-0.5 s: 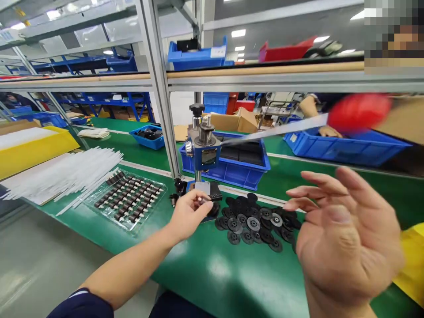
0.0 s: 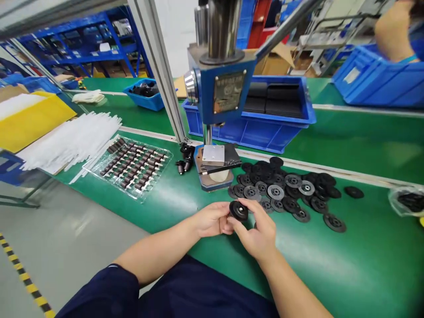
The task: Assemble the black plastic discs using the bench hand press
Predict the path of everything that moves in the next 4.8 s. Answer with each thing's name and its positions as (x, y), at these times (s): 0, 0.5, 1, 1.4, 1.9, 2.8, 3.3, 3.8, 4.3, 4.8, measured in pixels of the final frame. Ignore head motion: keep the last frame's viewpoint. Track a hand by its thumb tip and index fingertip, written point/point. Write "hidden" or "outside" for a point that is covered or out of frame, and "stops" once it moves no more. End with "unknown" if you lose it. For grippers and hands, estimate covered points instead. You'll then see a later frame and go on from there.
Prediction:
left hand: (232, 209)/(238, 213) (233, 203)/(238, 214) (230, 199)/(232, 214) (229, 199)/(233, 212) (231, 206)/(233, 207) (236, 213)/(235, 205) (237, 215)/(235, 208) (237, 213)/(234, 207) (238, 217)/(236, 210) (236, 218)/(235, 210)
right hand: (232, 218)/(239, 202) (236, 223)/(245, 205) (239, 222)/(244, 208) (238, 224)/(243, 210) (240, 225)/(246, 210) (247, 215)/(246, 204) (248, 217)/(244, 207) (252, 217)/(246, 206) (248, 218)/(243, 209) (248, 220)/(244, 211)

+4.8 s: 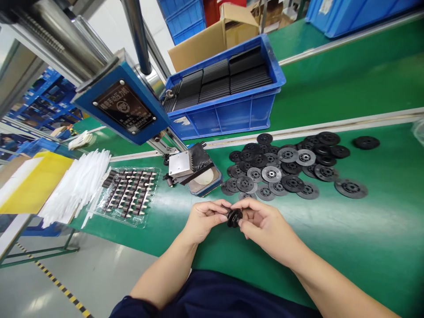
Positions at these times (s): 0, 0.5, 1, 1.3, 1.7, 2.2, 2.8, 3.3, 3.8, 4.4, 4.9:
rotor with black discs fitted: (234, 217) (231, 215) (231, 216) (232, 217) (234, 228) (233, 232) (234, 233) (238, 245) (238, 257) (239, 258) (243, 260)
left hand: (228, 221)/(225, 212) (226, 218)/(223, 209) (225, 218)/(223, 209) (227, 218)/(224, 208) (226, 226)/(234, 214) (226, 227)/(238, 217) (228, 231)/(244, 222) (242, 256)/(238, 236) (241, 258)/(237, 253) (236, 256)/(241, 251) (238, 259)/(245, 253)
right hand: (237, 220)/(233, 210) (238, 219)/(231, 207) (236, 219)/(231, 207) (236, 218)/(232, 209) (239, 235)/(235, 217) (237, 240)/(238, 223) (238, 243)/(236, 223) (248, 251)/(244, 230) (251, 262)/(240, 246) (253, 267)/(239, 251) (257, 264)/(241, 255)

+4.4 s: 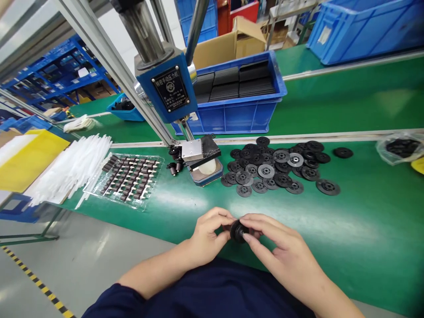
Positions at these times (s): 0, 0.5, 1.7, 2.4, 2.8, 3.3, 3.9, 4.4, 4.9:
rotor with black discs fitted: (237, 231) (239, 235) (242, 238) (238, 232) stops

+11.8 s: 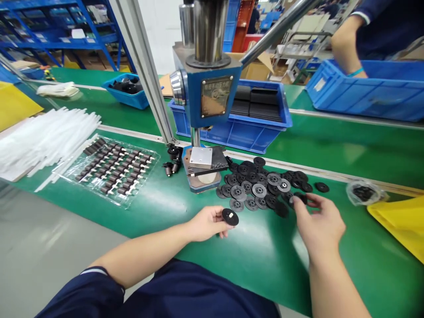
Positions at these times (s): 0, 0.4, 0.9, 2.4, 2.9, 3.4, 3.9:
brown rotor with metal shaft: (223, 217) (224, 216) (221, 218) (225, 234) (225, 232) stops
flat black plastic disc: (230, 216) (230, 215) (228, 217) (232, 233) stops
black plastic disc with hub: (298, 200) (249, 227) (248, 225) (236, 236) stops
left hand: (236, 226)/(232, 221) (236, 225)/(234, 222) (237, 231)/(233, 225) (233, 235)/(244, 236) (232, 233)/(242, 237) (232, 233)/(238, 235) (230, 234)/(243, 235)
right hand: (291, 198)/(299, 196) (246, 233)/(252, 217) (244, 230)/(252, 221) (235, 241)/(237, 229) stops

